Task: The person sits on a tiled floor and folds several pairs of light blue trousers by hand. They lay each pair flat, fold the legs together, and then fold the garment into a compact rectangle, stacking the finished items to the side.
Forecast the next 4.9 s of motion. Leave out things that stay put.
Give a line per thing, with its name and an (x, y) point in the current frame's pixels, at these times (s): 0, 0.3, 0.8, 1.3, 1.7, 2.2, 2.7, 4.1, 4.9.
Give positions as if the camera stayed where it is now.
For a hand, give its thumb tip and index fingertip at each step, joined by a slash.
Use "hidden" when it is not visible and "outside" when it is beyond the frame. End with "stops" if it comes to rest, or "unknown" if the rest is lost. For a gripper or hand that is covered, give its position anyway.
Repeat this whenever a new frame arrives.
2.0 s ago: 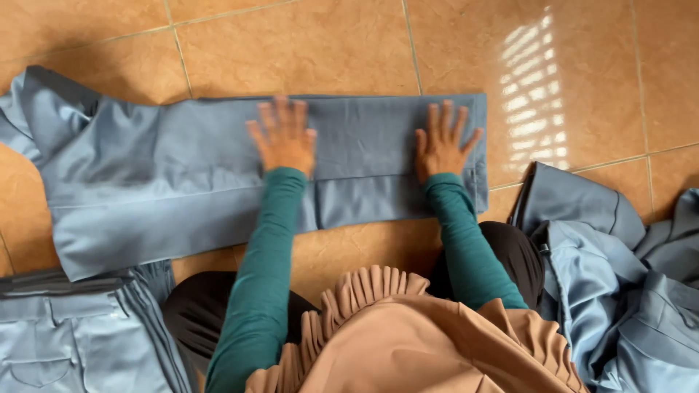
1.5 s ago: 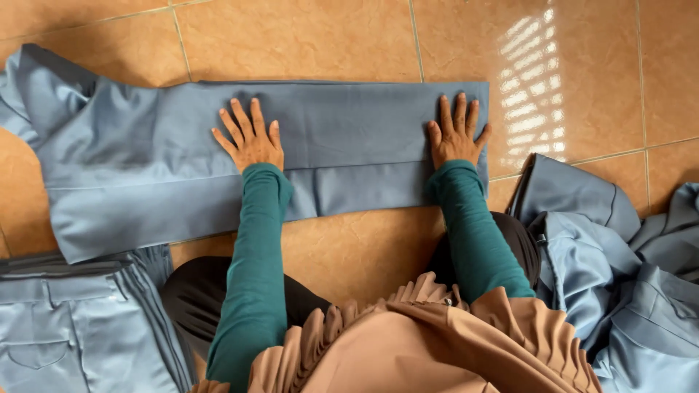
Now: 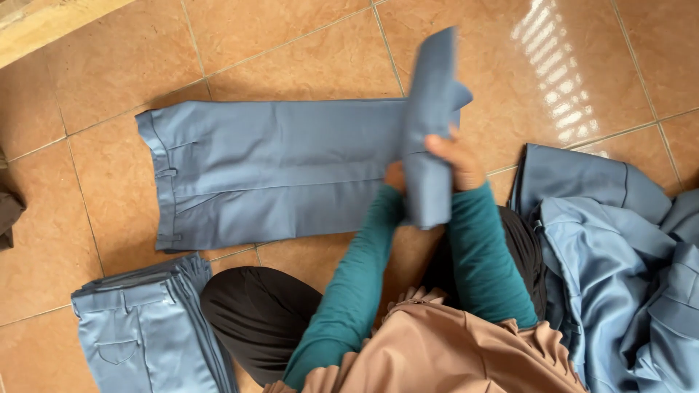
light blue trousers: (306, 169) (293, 169) (293, 169) (293, 169) (293, 169) (293, 169) (288, 169) (328, 182) (328, 182)
left hand: (402, 152)/(391, 138) (289, 172)/(300, 169) (308, 180)/(293, 163) (302, 161)/(286, 146) (345, 139)/(337, 117) (328, 188)/(305, 172) (334, 209)/(310, 191) (340, 235)/(344, 232) (306, 216)/(273, 201)
right hand: (429, 145)/(428, 119) (326, 192)/(324, 152) (367, 158)/(364, 141) (434, 132)/(454, 114) (392, 132)/(400, 107) (449, 135)/(467, 111) (433, 175)/(446, 165) (405, 206)/(381, 179) (403, 195)/(401, 169)

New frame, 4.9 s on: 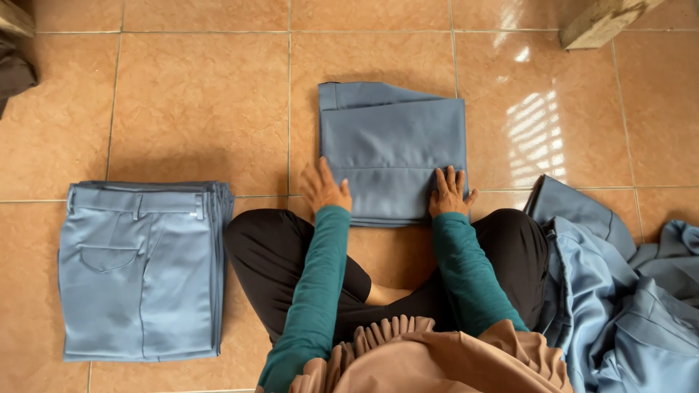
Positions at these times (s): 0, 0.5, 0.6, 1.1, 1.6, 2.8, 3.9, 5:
light blue trousers: (392, 156) (392, 156) (392, 156) (392, 156) (392, 156) (392, 156) (345, 151) (380, 163)
left hand: (346, 182)/(321, 159) (359, 183)/(346, 165) (358, 184)/(345, 165) (355, 185)/(345, 165) (355, 184)/(346, 164) (338, 184)/(316, 170) (381, 119)/(338, 103) (302, 196)/(300, 177)
right hand: (432, 192)/(437, 169) (396, 186)/(403, 164) (429, 176)/(442, 160) (377, 156)/(380, 135) (367, 152)/(367, 128) (430, 180)/(440, 163) (379, 226)/(383, 213) (418, 225)/(426, 224)

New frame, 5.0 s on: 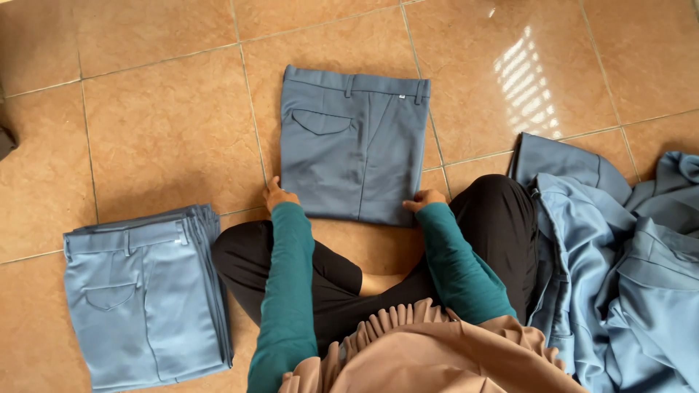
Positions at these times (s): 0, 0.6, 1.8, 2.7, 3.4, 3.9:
light blue trousers: (354, 147) (354, 147) (354, 146) (353, 151) (337, 183) (109, 271)
left hand: (285, 195)/(280, 177) (288, 198)/(282, 195) (364, 181)/(355, 157) (352, 207)/(324, 227) (318, 219)/(287, 203) (75, 350)/(51, 344)
right hand: (404, 201)/(414, 199) (412, 224)/(419, 214) (376, 180)/(380, 157) (400, 178)/(429, 160) (424, 133)/(422, 134) (159, 124)/(161, 73)

